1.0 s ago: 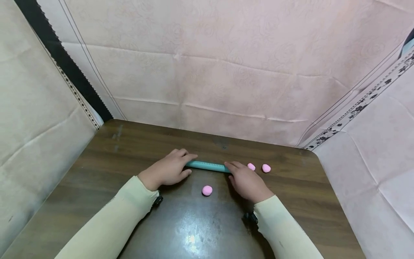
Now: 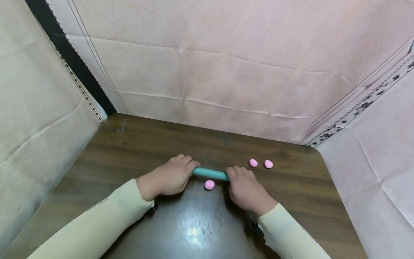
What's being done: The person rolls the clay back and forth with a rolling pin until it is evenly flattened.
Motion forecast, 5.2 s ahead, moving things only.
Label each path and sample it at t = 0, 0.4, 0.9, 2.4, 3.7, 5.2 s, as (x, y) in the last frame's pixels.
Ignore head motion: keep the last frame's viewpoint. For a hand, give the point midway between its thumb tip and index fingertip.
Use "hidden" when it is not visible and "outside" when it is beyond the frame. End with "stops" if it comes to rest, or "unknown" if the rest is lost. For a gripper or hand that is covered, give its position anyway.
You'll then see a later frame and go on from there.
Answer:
teal rolling pin: (211, 174) (209, 185) (207, 186) (207, 175) hidden (205, 185)
left hand: (193, 170) (191, 182) (195, 180) unknown
right hand: (228, 178) (226, 189) (219, 186) (215, 161) unknown

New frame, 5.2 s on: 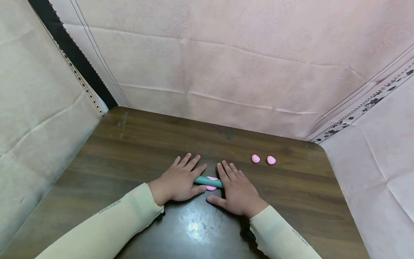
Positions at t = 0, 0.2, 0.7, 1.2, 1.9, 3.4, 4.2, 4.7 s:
teal rolling pin: (207, 181) (208, 181) (208, 170) (206, 166) (205, 165) (206, 176) (206, 170) (209, 166)
pink clay piece: (211, 185) (211, 184) (212, 174) (213, 167) (214, 165) (210, 185) (211, 182) (212, 180)
left hand: (205, 176) (205, 174) (208, 155) (208, 148) (208, 146) unknown

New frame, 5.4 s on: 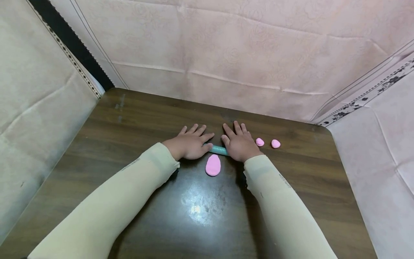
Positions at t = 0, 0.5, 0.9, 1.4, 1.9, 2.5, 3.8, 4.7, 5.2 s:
teal rolling pin: (211, 154) (211, 155) (209, 161) (208, 166) (208, 158) (215, 148) (211, 158) (210, 163) (208, 169)

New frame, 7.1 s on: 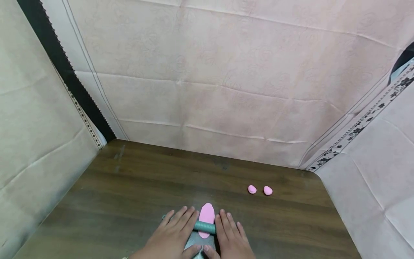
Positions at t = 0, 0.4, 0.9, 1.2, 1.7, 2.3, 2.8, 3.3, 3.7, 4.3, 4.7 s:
teal rolling pin: (202, 227) (203, 216) (206, 207) (206, 204) (205, 204) (204, 214) (202, 223) (202, 233) (202, 234) (203, 217) (205, 210)
left hand: (199, 227) (203, 208) unknown
right hand: (208, 229) (212, 208) (214, 189) (213, 185) (213, 187) (209, 203) (207, 223) (204, 240) (205, 241) (208, 209) (209, 193)

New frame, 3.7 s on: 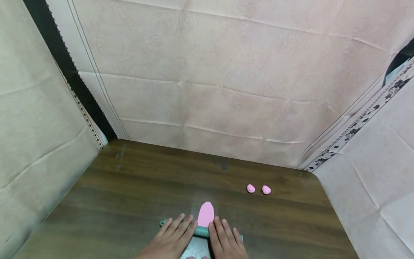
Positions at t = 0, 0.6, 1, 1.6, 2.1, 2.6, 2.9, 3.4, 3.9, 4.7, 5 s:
teal rolling pin: (201, 232) (202, 216) (204, 208) (206, 202) (206, 206) (198, 213) (202, 219) (202, 229) (202, 230) (205, 211) (205, 205)
left hand: (195, 240) (202, 209) (204, 191) (205, 179) (204, 187) (204, 203) (201, 216) (199, 237) (200, 237) (204, 193) (203, 183)
right hand: (204, 238) (207, 208) (209, 192) (210, 182) (209, 188) (206, 202) (205, 212) (203, 232) (203, 233) (209, 192) unknown

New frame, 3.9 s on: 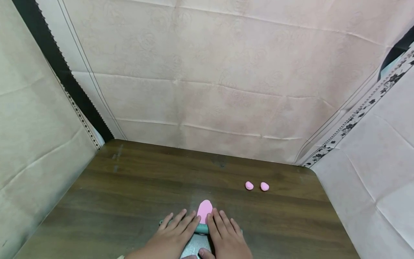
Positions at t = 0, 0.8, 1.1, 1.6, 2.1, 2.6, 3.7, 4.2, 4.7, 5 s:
teal rolling pin: (201, 228) (203, 209) (203, 203) (203, 204) (203, 215) (200, 230) (201, 223) (204, 213) (204, 203) (205, 200)
left hand: (199, 235) (202, 192) (201, 182) (202, 181) (201, 201) (197, 233) (202, 217) (204, 196) (205, 182) (206, 176)
right hand: (202, 231) (207, 190) unknown

